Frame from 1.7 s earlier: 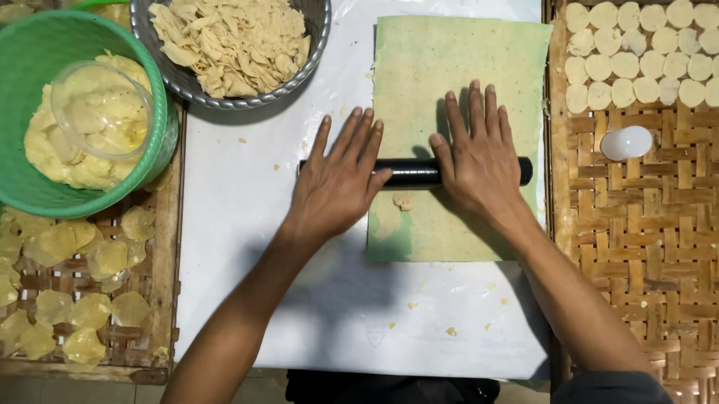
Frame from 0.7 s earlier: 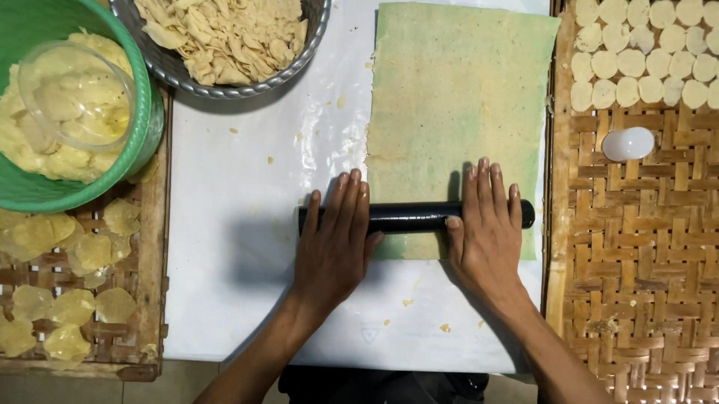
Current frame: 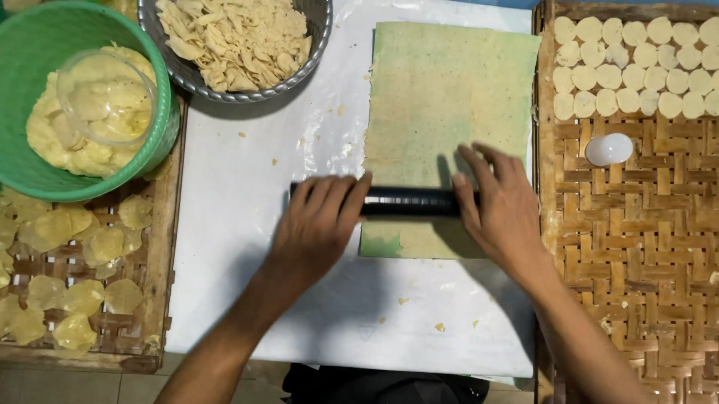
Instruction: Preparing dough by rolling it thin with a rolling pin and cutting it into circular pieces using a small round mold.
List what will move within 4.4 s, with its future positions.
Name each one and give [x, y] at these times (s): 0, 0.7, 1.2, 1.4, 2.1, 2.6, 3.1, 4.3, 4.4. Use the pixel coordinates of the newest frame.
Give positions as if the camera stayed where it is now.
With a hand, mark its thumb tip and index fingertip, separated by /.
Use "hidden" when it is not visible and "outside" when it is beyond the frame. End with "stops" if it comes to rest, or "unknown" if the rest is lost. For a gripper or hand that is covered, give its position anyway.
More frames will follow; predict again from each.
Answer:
black rolling pin: [404, 201] [409, 147] [419, 221] [417, 218] [405, 221] [410, 289] [346, 273] [368, 84] [367, 87]
left hand: [365, 207]/[365, 172] [381, 128]/[365, 91] [379, 260]/[380, 218] [374, 231]/[386, 200] [407, 191]/[384, 149] [384, 316]/[379, 277] [321, 295]/[302, 265] [348, 126]/[360, 113] [349, 126]/[362, 117]
right hand: [457, 173]/[466, 147] [440, 117]/[453, 79] [449, 252]/[456, 215] [469, 183]/[472, 160] [444, 181]/[459, 145] [442, 320]/[453, 271] [489, 273]/[510, 198] [284, 37]/[275, 17] [284, 37]/[276, 23]

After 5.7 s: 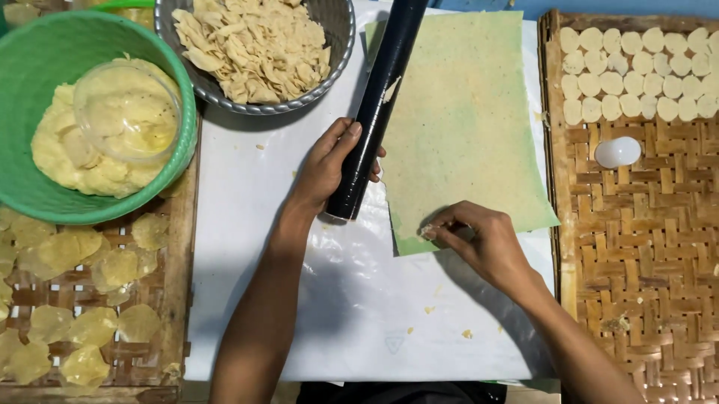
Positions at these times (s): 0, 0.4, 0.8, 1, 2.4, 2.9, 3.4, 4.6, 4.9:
black rolling pin: [377, 99] [376, 103] [381, 101] [384, 101] [387, 104] [386, 105] [385, 107] stops
thin dough sliver: [391, 90] [390, 92] [394, 94] [397, 97] [391, 205] stops
left hand: [356, 124]/[366, 133] [356, 127]/[367, 133] [358, 129]/[369, 132] [361, 130]/[372, 132] [368, 133]/[374, 134] [368, 135]/[374, 135] stops
right hand: [431, 235]/[431, 229] [430, 251]/[420, 233] [433, 196]/[429, 175] [410, 112]/[420, 75] [421, 234]/[402, 206] [406, 222]/[404, 208] [402, 217]/[403, 217] [403, 219]/[404, 212] [404, 216]/[403, 210]

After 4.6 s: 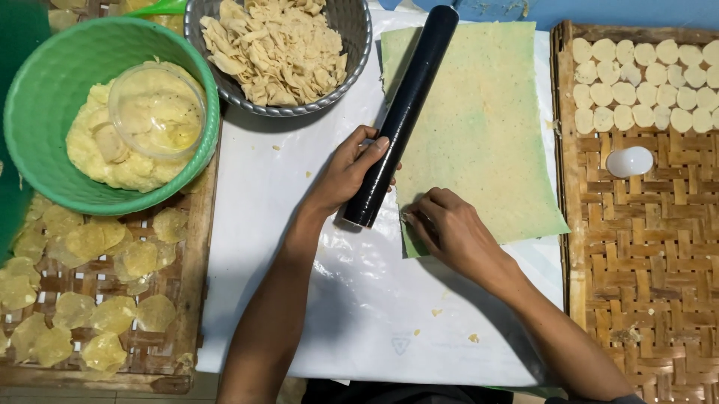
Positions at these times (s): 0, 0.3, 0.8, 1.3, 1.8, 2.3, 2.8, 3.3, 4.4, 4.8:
black rolling pin: [400, 117] [400, 117] [425, 187] [426, 206] [429, 234] [439, 276] [447, 294] [431, 216] [434, 303] [433, 304]
left hand: [384, 142]/[387, 143] [384, 143]/[388, 144] [397, 211]/[401, 177] [391, 193]/[371, 156] [405, 253]/[390, 212] [404, 314]/[399, 286] [406, 310]/[398, 285] [410, 214]/[386, 175] [388, 319]/[390, 302] [392, 318]/[388, 304]
right hand: [414, 221]/[414, 215] [415, 219]/[414, 213] [462, 132]/[472, 115] [451, 177]/[462, 136] [463, 241]/[476, 194] [490, 293]/[502, 262] [464, 291]/[462, 274] [454, 200]/[460, 167] [447, 275]/[457, 266] [441, 263]/[435, 254]

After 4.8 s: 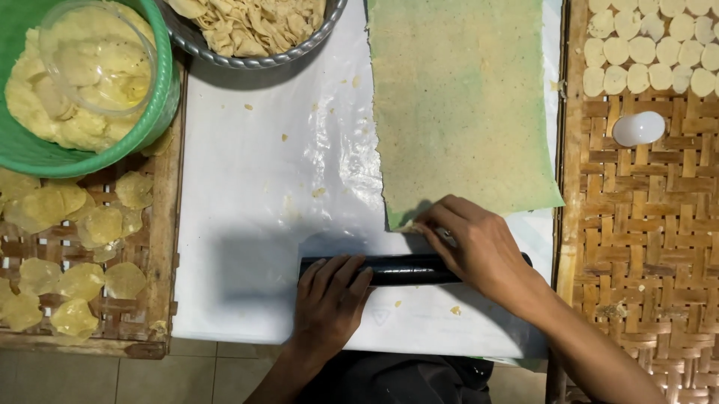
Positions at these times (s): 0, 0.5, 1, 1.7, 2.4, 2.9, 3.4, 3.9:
black rolling pin: [413, 269] [416, 269] [417, 269] [412, 265] [406, 167] [411, 188] [416, 234] [375, 203]
flat torn dough piece: [409, 228] [393, 205] [392, 205] [391, 204] hidden hidden hidden hidden
left hand: [371, 281]/[367, 268] [371, 285]/[367, 269] [372, 283]/[368, 267] [374, 279]/[368, 245] [377, 183]/[366, 144] [369, 167]/[353, 121] [377, 257]/[361, 218] [342, 269]/[312, 244]
right hand: [424, 229]/[418, 220] [410, 210]/[411, 196] [415, 226]/[391, 205] [423, 234]/[431, 204] [421, 129]/[433, 114] [423, 168]/[440, 113] [436, 262]/[457, 212] [578, 221]/[563, 214]

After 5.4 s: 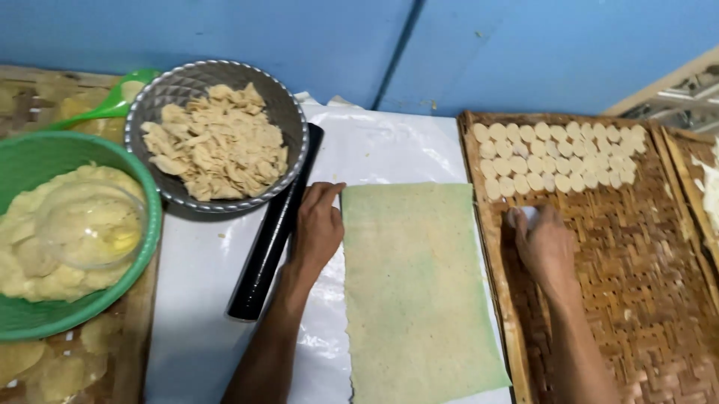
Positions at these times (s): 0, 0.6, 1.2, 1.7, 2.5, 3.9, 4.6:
small white round mold: [522, 217] [353, 205] [353, 203] [348, 202] [390, 203] [411, 193] [394, 194]
right hand: [517, 215]/[536, 215] [353, 218]/[356, 189] [346, 212]/[360, 191] [342, 211]/[358, 196] [385, 212]/[396, 188] [406, 196]/[416, 179] [389, 201]/[403, 186]

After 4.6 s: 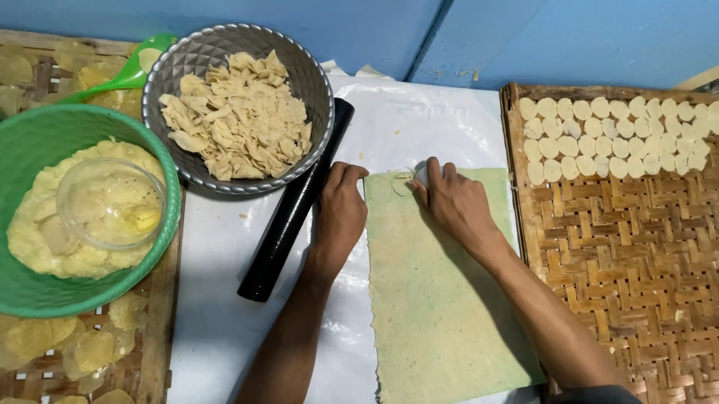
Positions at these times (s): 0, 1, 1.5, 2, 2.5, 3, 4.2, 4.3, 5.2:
small white round mold: [422, 175] [472, 177] [443, 172] [437, 170] [487, 163] [464, 172] [501, 174] [495, 173] [485, 162]
right hand: [417, 184]/[432, 167] [466, 179]/[476, 164] [439, 184]/[447, 162] [434, 177]/[447, 167] [478, 169]/[494, 151] [463, 185]/[467, 156] [496, 188]/[511, 165] [496, 184]/[505, 164] [481, 169]/[497, 165]

